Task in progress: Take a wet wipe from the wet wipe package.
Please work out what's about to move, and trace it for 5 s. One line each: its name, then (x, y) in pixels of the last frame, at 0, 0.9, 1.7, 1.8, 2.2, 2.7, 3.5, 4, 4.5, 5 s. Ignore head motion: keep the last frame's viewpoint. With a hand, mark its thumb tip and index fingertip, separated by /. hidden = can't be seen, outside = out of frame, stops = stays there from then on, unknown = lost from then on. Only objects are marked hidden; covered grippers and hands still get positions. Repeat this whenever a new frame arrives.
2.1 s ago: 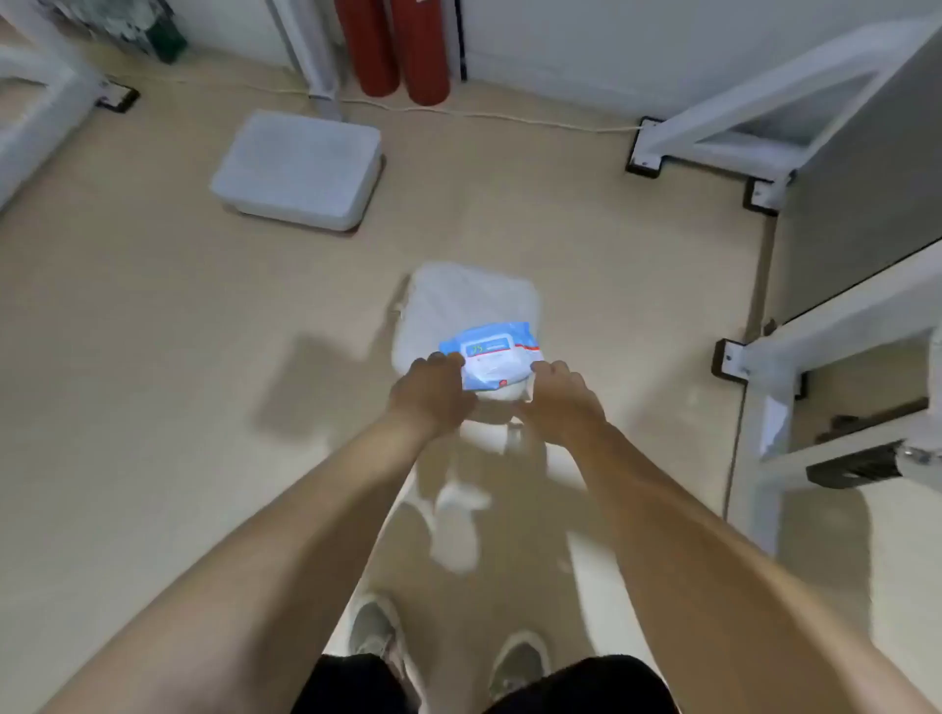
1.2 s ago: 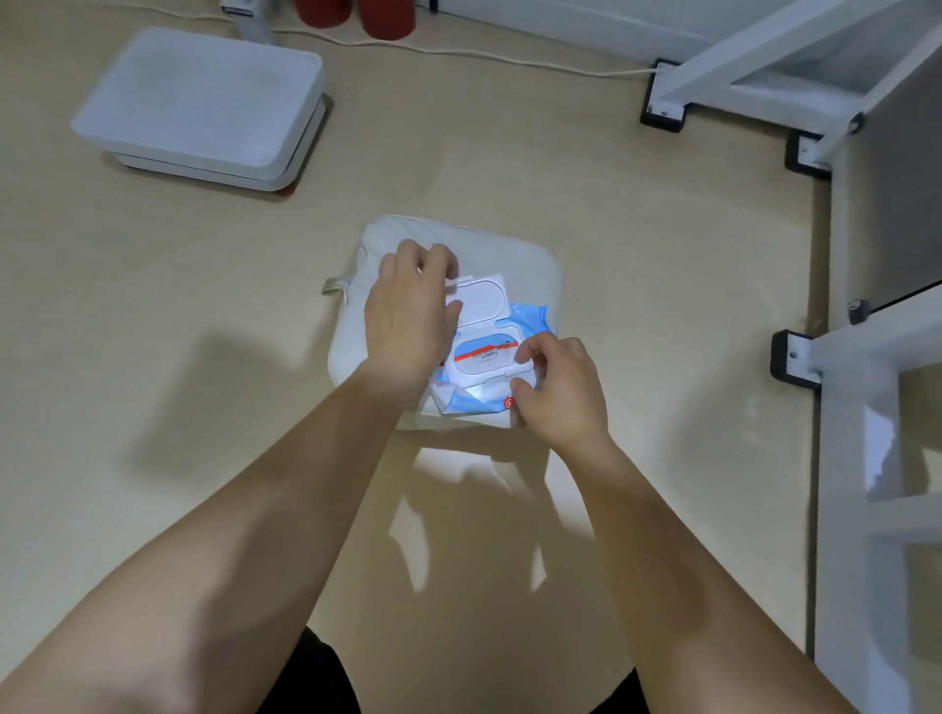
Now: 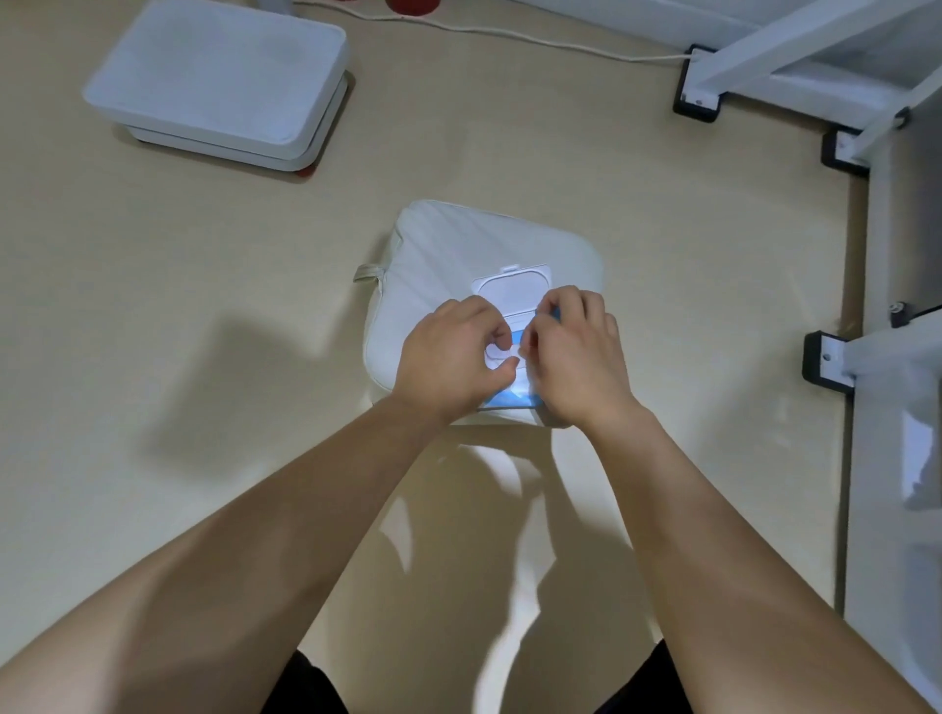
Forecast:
blue and white wet wipe package: (514, 356) (532, 373) (522, 367) (523, 370) (515, 371) (512, 371) (521, 373) (509, 369) stops
white wet wipe: hidden hidden hidden hidden (517, 346) (509, 336) (527, 341) (508, 324) (507, 326) (512, 234)
left hand: (506, 358)/(499, 347) (504, 353)/(505, 361) (505, 336)/(493, 334) (518, 333)/(498, 337) (505, 328)/(504, 343) (493, 319)/(497, 335) (534, 362)/(500, 330) (475, 288)/(485, 291) (495, 326)/(506, 308) (460, 200)/(466, 235)
right hand: (539, 349)/(534, 348) (550, 346)/(541, 342) (528, 345)/(522, 333) (524, 346)/(521, 337) (523, 349)/(520, 335) (523, 352)/(519, 337) (528, 346)/(520, 341) (531, 346)/(524, 336) (538, 323)/(530, 335) (528, 352)/(521, 341)

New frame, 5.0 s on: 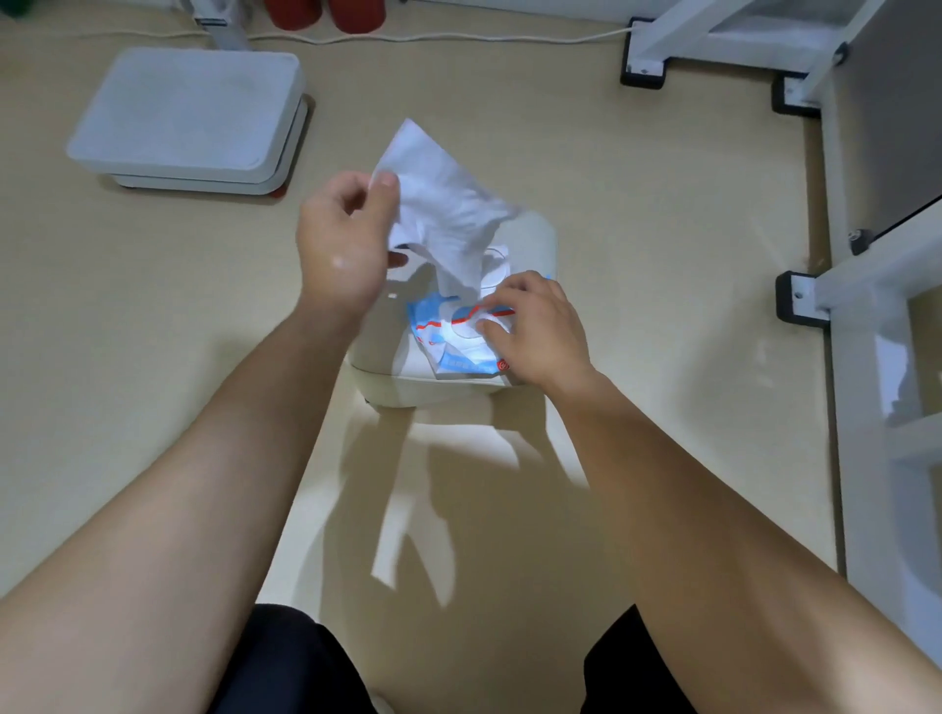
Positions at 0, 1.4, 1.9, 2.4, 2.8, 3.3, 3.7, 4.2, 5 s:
blue and white wet wipe package: (462, 333) (444, 309) (444, 309) (444, 309) (444, 309) (444, 309) (444, 309) (483, 320) (444, 323)
white wet wipe: (439, 203) (443, 219) (446, 237) (433, 238) (405, 266) (351, 282) (417, 308) (468, 297) (434, 294)
white wet wipe: hidden hidden hidden (492, 230) (511, 260) (576, 296) (580, 283) (537, 284) (464, 326)
left hand: (387, 180)/(396, 210) (439, 249)/(461, 225) (446, 260)/(463, 243) (371, 243)/(399, 266) (350, 265)/(381, 241) (326, 226)/(348, 236) (454, 319)/(402, 335) (473, 304)/(470, 296) (447, 285)/(442, 291)
right hand: (485, 318)/(480, 309) (469, 234)/(463, 222) (480, 246)/(472, 248) (530, 244)/(506, 246) (537, 255)/(520, 240) (582, 246)/(580, 256) (595, 266)/(590, 235) (555, 273)/(544, 250) (463, 335)/(471, 322)

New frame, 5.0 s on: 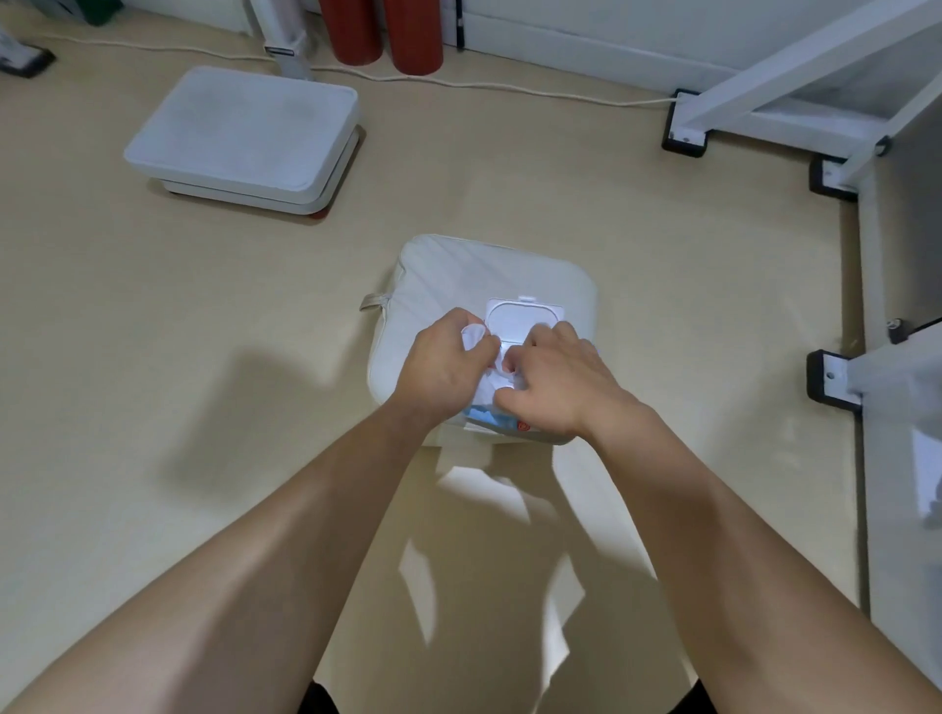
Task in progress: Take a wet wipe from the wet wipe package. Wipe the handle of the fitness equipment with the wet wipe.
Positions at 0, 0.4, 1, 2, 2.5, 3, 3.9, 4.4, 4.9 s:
blue and white wet wipe package: (499, 386) (506, 384) (500, 391) (519, 391) (522, 391) (506, 382) (475, 314) (478, 306) (478, 306)
white wet wipe: (474, 342) (473, 354) (471, 356) (485, 368) (492, 386) (465, 382) (402, 372) hidden hidden
left hand: (489, 334)/(482, 339) (483, 328)/(477, 336) (477, 329)/(471, 333) (505, 350)/(498, 352) (508, 368)/(504, 368) (467, 381)/(433, 388) (398, 315)/(410, 334) unknown
right hand: (499, 387)/(506, 372) (538, 368)/(513, 350) (524, 376)/(498, 353) (553, 369)/(532, 354) (542, 375)/(545, 364) (553, 376)/(540, 357) (475, 343)/(491, 279) unknown

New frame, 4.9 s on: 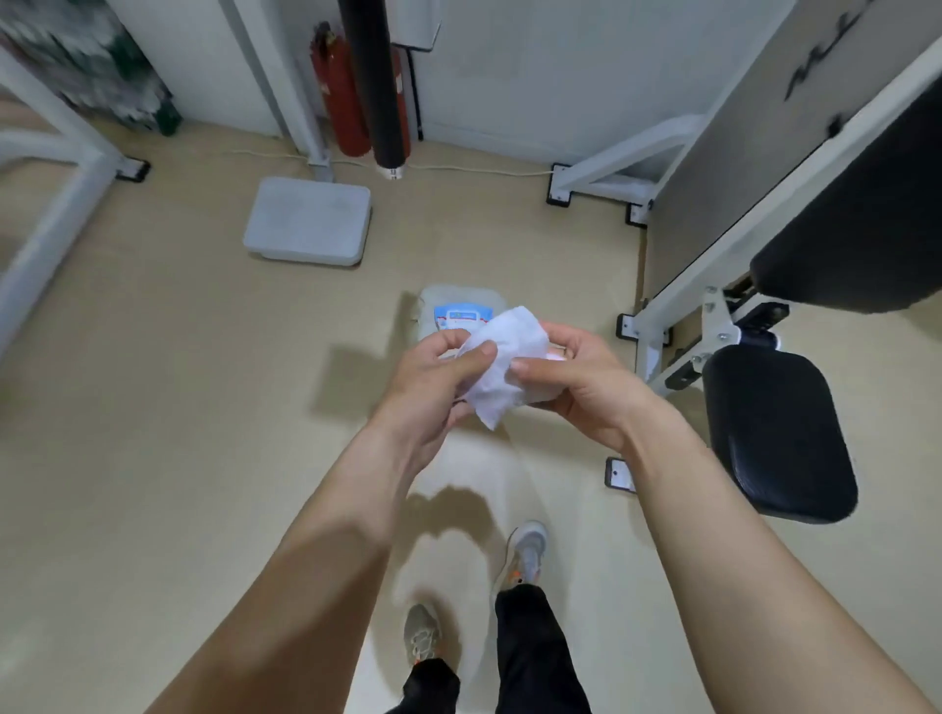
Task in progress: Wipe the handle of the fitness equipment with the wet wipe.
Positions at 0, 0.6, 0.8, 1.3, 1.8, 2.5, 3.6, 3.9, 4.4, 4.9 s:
white wet wipe: (502, 362) (617, 291) (612, 241) (466, 138) (307, 72) (379, 76) (354, 37) (347, 29) (351, 8) hidden
left hand: (493, 352)/(493, 351) (561, 282)/(550, 234) (534, 243)/(559, 206) (417, 136)/(423, 120) (202, 31)/(200, 17) (320, 24)/(354, 88) (280, 49)/(309, 9) (291, 11)/outside outside outside
right hand: (510, 371)/(501, 342) (674, 271)/(640, 221) (675, 201)/(614, 178) (497, 85)/(501, 41) (373, 90)/(397, 40) outside/(433, 23) outside outside (328, 33)/outside (327, 86)/(357, 129)

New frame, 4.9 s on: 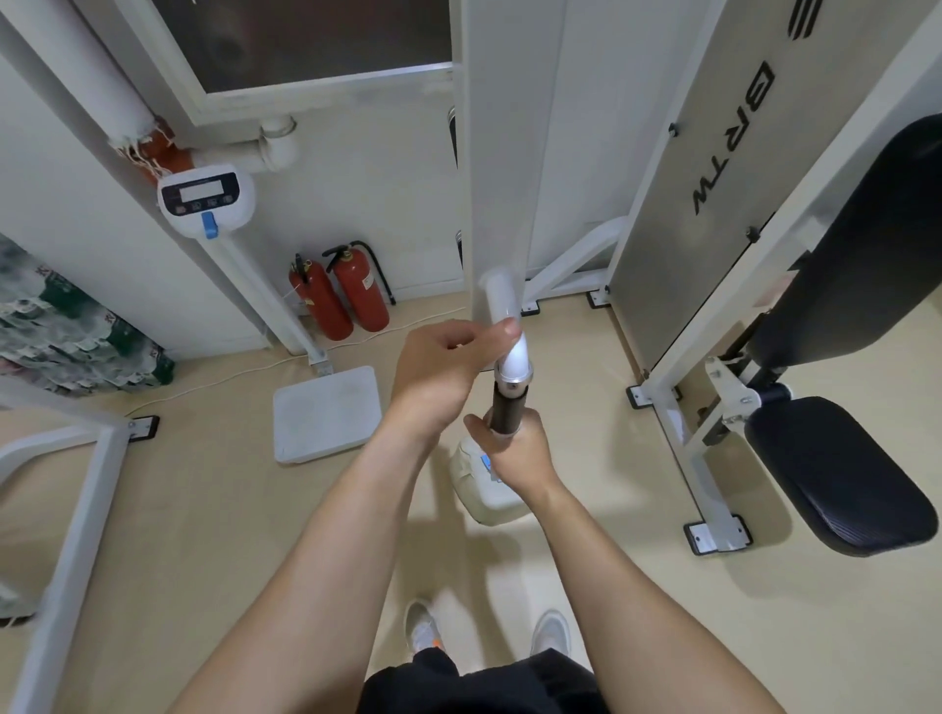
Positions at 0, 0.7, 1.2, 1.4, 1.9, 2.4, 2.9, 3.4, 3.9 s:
white wet wipe: hidden hidden hidden hidden hidden (400, 481) (288, 400) (316, 346) (361, 282)
left hand: (512, 324)/(503, 365) (538, 319)/(512, 355) (539, 320)/(504, 353) (537, 325)/(502, 357) (530, 321)/(484, 360) (393, 457)/(398, 445) (276, 356)/(282, 365) (298, 311)/(310, 292) (356, 244)/(357, 229)
right hand: (469, 420)/(502, 442) (495, 416)/(520, 435) (493, 400)/(517, 420) (493, 402)/(515, 422) (485, 412)/(505, 435) (426, 422)/(403, 432) (305, 394)/(295, 384) (350, 368)/(347, 343) (375, 300)/(382, 291)

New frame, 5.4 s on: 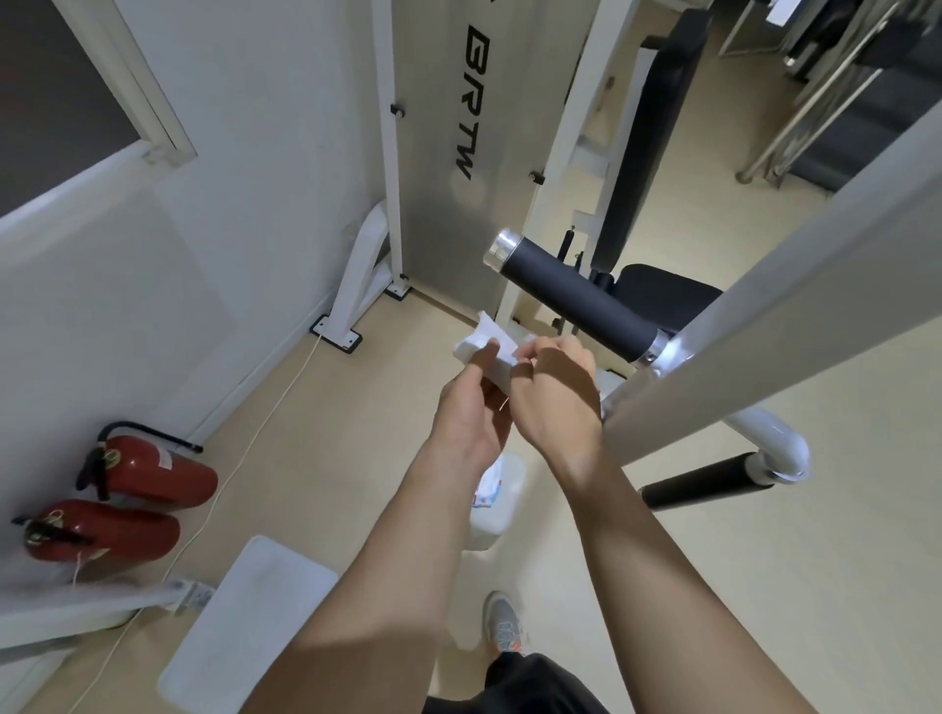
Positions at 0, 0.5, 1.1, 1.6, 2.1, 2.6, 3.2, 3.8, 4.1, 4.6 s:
white wet wipe: (489, 350) (504, 357) (525, 366) (591, 389) (544, 355) (554, 351) (580, 368) (583, 367) (540, 354) (541, 346)

